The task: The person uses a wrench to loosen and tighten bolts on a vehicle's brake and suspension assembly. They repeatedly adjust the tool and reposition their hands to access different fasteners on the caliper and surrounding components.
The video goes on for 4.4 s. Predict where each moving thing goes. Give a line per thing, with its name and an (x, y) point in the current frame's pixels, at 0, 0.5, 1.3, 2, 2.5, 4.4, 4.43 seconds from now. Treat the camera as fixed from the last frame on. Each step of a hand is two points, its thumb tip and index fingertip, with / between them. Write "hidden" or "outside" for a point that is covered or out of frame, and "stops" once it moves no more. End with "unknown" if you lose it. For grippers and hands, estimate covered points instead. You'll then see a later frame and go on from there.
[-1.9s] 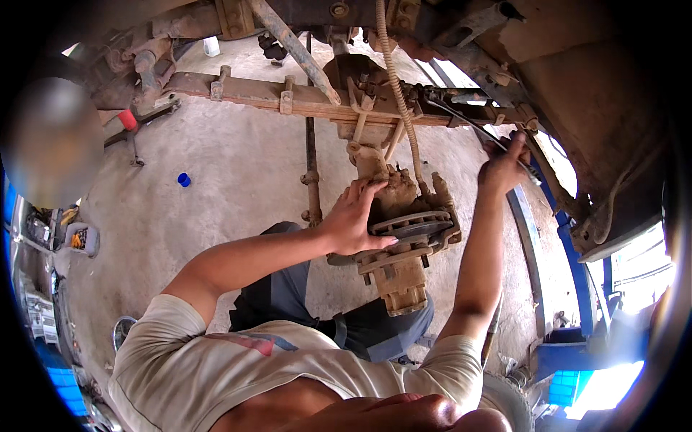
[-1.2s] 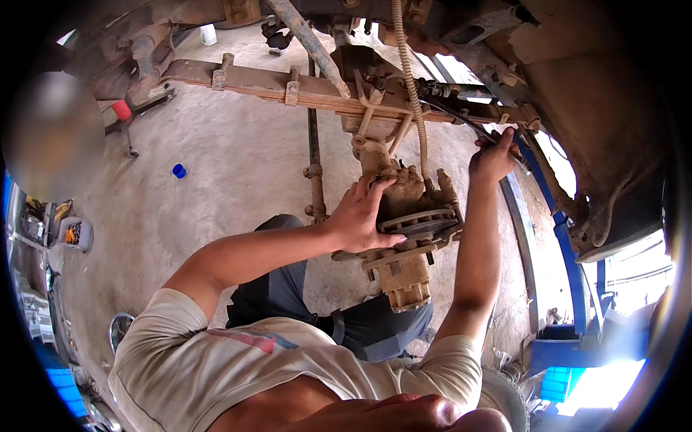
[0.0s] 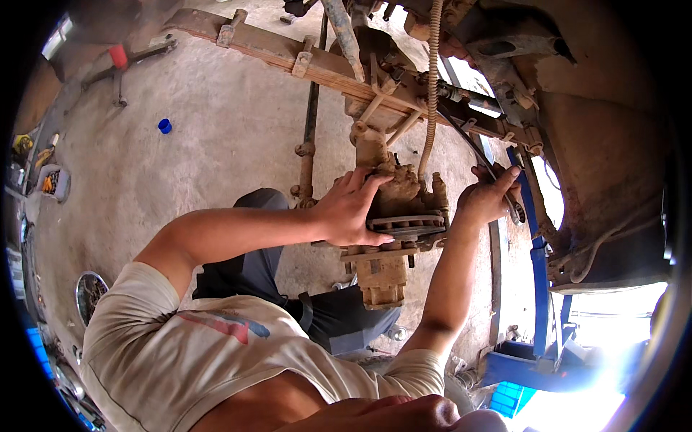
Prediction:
large steel combination wrench: (482, 158) (486, 149) (501, 146) (481, 153) (479, 113) (513, 182) (499, 188)
right hand: (519, 171)/(503, 174) (522, 159)/(509, 159) (544, 166)/(530, 161) (514, 161)/(499, 166) (517, 113)/(508, 112) (550, 236)/(540, 232) (543, 240)/(536, 236)

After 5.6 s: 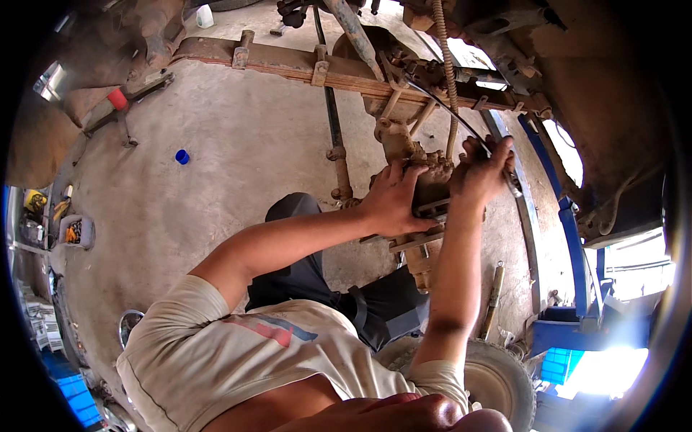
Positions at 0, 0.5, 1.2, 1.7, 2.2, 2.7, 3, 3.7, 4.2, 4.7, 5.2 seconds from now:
large steel combination wrench: (470, 130) (538, 130) (474, 103) (471, 108) (501, 118) (538, 267) (532, 306) (497, 329) (413, 294) (410, 284) (410, 284)
left hand: (427, 223)/(418, 164) (424, 220)/(417, 164) (424, 220)/(417, 164) (428, 222)/(421, 163) (415, 189)/(415, 148) (417, 187)/(417, 149) (417, 187)/(417, 148) (414, 194)/(417, 155) (392, 171)/(399, 144) (385, 161)/(394, 139) (396, 161)/(395, 128)
right hand: (510, 144)/(495, 147) (589, 154)/(569, 129) (517, 107)/(502, 99) (508, 115)/(495, 105) (522, 120)/(515, 117) (553, 306)/(544, 285) (541, 349)/(533, 326) (501, 326)/(500, 322) (429, 300)/(424, 295) (379, 303)/(362, 297) (239, 396)/(227, 388)

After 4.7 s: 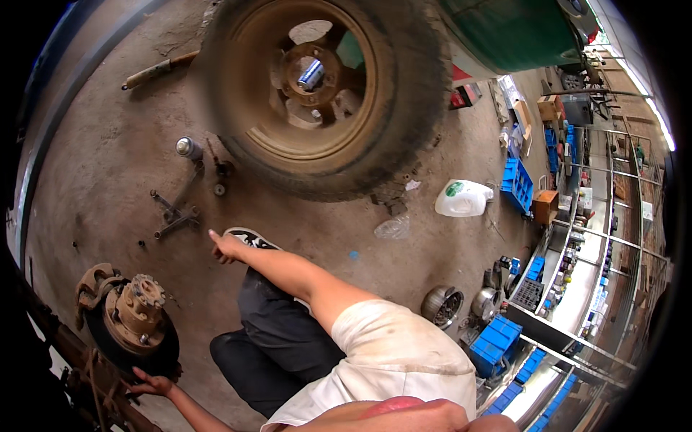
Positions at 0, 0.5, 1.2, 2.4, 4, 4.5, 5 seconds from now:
left hand: (133, 370)/(121, 374) (122, 351)/(112, 365) (322, 325)/(310, 322) (519, 229)/(504, 224) (357, 417)/(361, 413) (379, 404)/(377, 402) (298, 431)/(304, 424)
right hand: (212, 234)/(218, 250) (372, 299)/(372, 303) (434, 301)/(428, 296) (507, 338)/(498, 339) (485, 309)/(479, 311) (472, 230)/(464, 231) (318, 246)/(319, 240)

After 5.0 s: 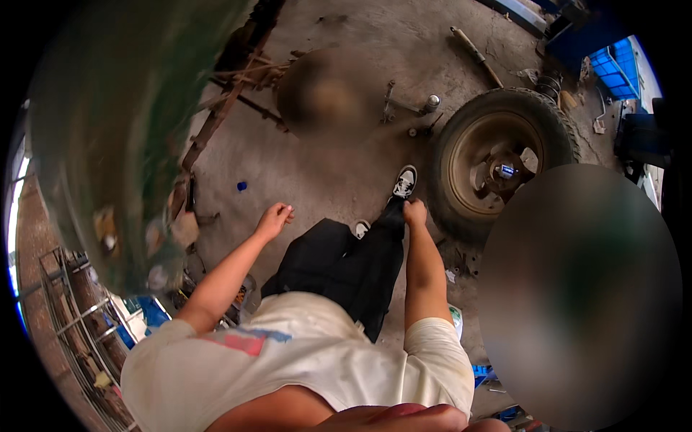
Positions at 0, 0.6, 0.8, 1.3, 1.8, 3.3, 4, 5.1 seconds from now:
large steel combination wrench: (404, 106) (404, 106) (402, 107) (406, 104) (269, 118) (245, 108) (250, 103) hidden
left hand: (290, 206)/(291, 211) (272, 114)/(262, 108) (270, 109)/(263, 103) (281, 103)/(282, 96) (287, 102)/(286, 95) (292, 106)/(280, 94) (270, 103)/(264, 101) (268, 85)/(261, 85)
right hand: (408, 201)/(410, 202) (408, 112)/(413, 107) (410, 110)/(413, 103) (408, 100)/(412, 99) (293, 120)/(293, 128) (246, 106)/(249, 108) (250, 102)/(252, 103) (278, 135)/(275, 129)

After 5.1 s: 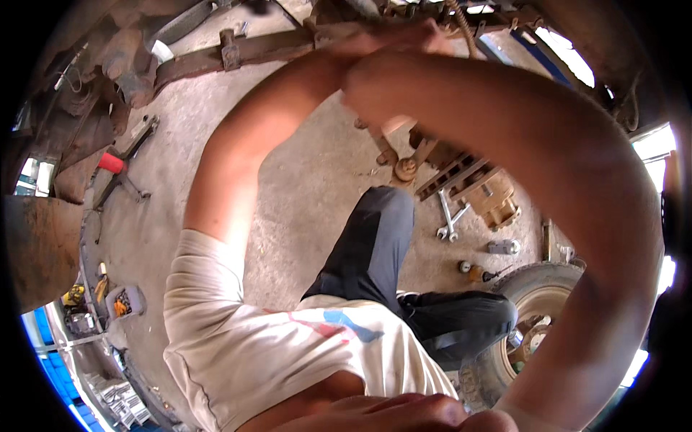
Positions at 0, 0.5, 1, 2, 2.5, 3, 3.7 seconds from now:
large steel combination wrench: hidden (431, 80) (429, 86) (425, 97) (398, 96) (407, 91) (411, 74)
left hand: (442, 84)/(425, 73) (447, 79)/(428, 71) (449, 85)/(442, 78) (433, 92)/(425, 83) (427, 92)/(409, 85) (429, 94)/(407, 85) (429, 97)/(422, 92)
right hand: (375, 179)/(374, 162) (412, 250)/(410, 234) (422, 229)/(420, 214) (404, 214)/(403, 200) (376, 213)/(376, 201) (392, 182)/(392, 171) (378, 157)/(379, 148)

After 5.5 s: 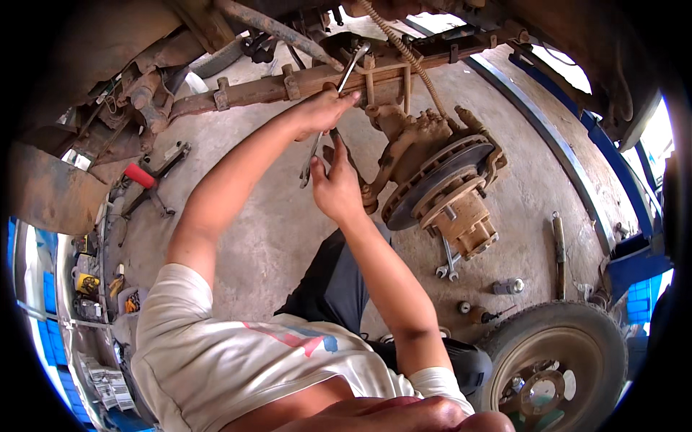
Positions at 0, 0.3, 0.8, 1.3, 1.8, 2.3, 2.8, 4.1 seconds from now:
large steel combination wrench: (330, 108) (339, 103) (343, 102) (330, 107) (330, 109) (348, 111) (354, 110) (336, 119)
left hand: (358, 97)/(346, 108) (359, 93)/(347, 83) (365, 89)/(351, 70) (356, 97)/(349, 83) (351, 93)/(348, 87) (359, 94)/(363, 90) (362, 93)/(361, 88) (353, 71)/(351, 82)
right hand: (318, 155)/(338, 137) (326, 120)/(329, 124) (326, 116)/(333, 109) (312, 114)/(324, 105) (317, 99)/(326, 99) (342, 108)/(341, 110) (350, 109)/(346, 112) (341, 147)/(344, 141)

